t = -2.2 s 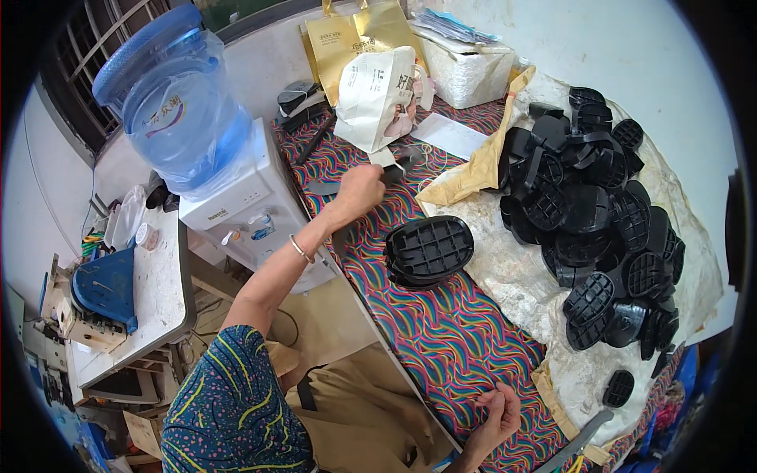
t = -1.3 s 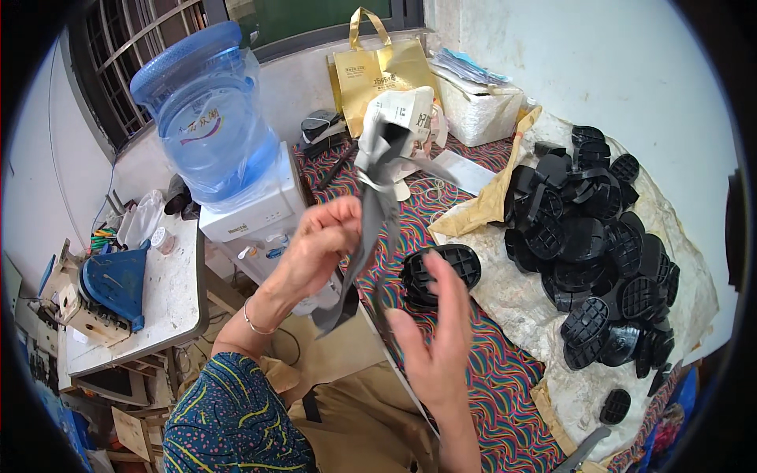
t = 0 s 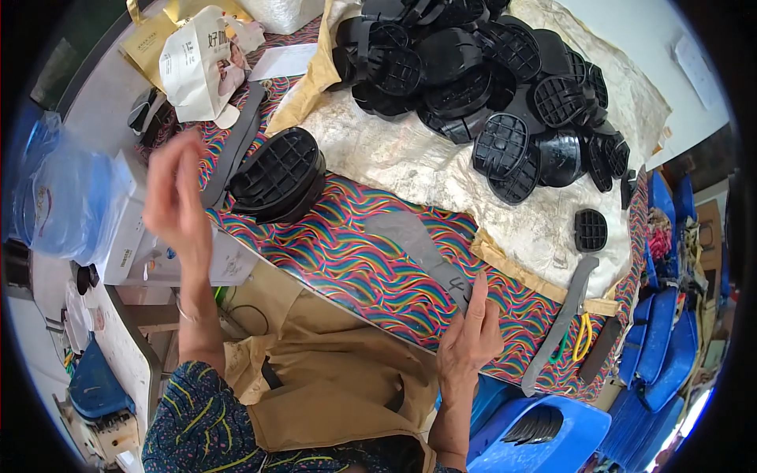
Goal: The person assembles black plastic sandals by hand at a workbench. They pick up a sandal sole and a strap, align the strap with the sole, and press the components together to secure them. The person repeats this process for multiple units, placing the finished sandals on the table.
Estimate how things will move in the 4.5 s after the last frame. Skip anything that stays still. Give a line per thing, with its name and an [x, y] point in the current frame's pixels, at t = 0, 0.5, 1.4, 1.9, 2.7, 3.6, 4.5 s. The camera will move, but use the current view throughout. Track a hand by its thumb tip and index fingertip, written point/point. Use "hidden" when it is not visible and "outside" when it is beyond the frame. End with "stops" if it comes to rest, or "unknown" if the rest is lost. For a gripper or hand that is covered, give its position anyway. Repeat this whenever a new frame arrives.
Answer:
grey strap with marking: [432, 260] [425, 290] [445, 348] [448, 337] [441, 322] [452, 322] [476, 311]
plain grey strap: [565, 319] [565, 319] [565, 319] [565, 319] [565, 319] [565, 319] [550, 332]
green and yellow scissors: [577, 329] [577, 329] [577, 329] [577, 317] [501, 357] [482, 328] [559, 345]
left hand: [210, 159]/[209, 144] [432, 236]/[451, 242] [455, 354]/[488, 320] [469, 317]/[478, 319] [468, 300]/[480, 274] [463, 320]/[475, 291] [504, 291]/[512, 295]
right hand: [466, 313]/[484, 274] [412, 331]/[440, 301] [478, 347]/[482, 335] [567, 343]/[590, 320] [478, 358]/[523, 337] [463, 338]/[509, 316] [531, 345]/[558, 334]

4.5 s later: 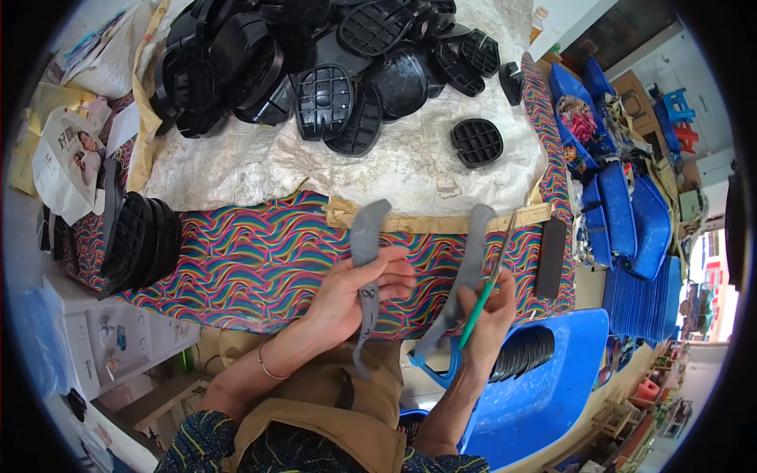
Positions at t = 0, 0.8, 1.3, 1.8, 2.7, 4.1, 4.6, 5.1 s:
grey strap with marking: [368, 287] [363, 274] [374, 290] [367, 274] [361, 283] [323, 225] [476, 235] [416, 252]
plain grey strap: [465, 278] [385, 270] [403, 288] [392, 283] [379, 299] [361, 238] [496, 234] [493, 245]
green and yellow scissors: [490, 284] [425, 312] [450, 290] [509, 233] stops
left hand: [387, 255]/[406, 253] [390, 279]/[400, 285] [400, 302]/[410, 305] [392, 289]/[407, 287] [376, 266]/[394, 256] [327, 155]/[353, 164] [480, 158]/[489, 169] [444, 244]/[455, 232]
right hand: [458, 294]/[487, 271] [409, 329]/[445, 293] [430, 301]/[463, 267] [499, 248]/[530, 220] [400, 263]/[412, 251] [392, 393]/[395, 390] [403, 399]/[406, 389] [455, 315]/[457, 306]

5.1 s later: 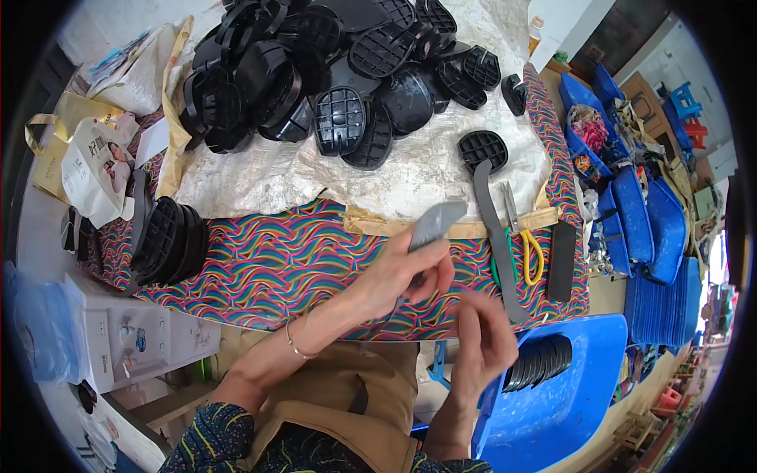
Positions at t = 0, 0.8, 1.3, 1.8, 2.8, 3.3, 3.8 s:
grey strap with marking: [420, 251] [369, 319] [315, 235] [418, 367] [424, 350] [427, 343] [416, 334]
left hand: [444, 241]/[457, 232] [381, 261]/[410, 286] [286, 190]/[337, 200] [421, 357]/[432, 377] [401, 308]/[411, 302] [369, 136]/[363, 91] [346, 150]/[356, 109]
right hand: [459, 309]/[460, 299] [397, 317]/[396, 317] [426, 413]/[428, 408] [451, 363]/[422, 346] [618, 431]/[612, 436] [438, 305]/[426, 318] [441, 292]/[434, 297]

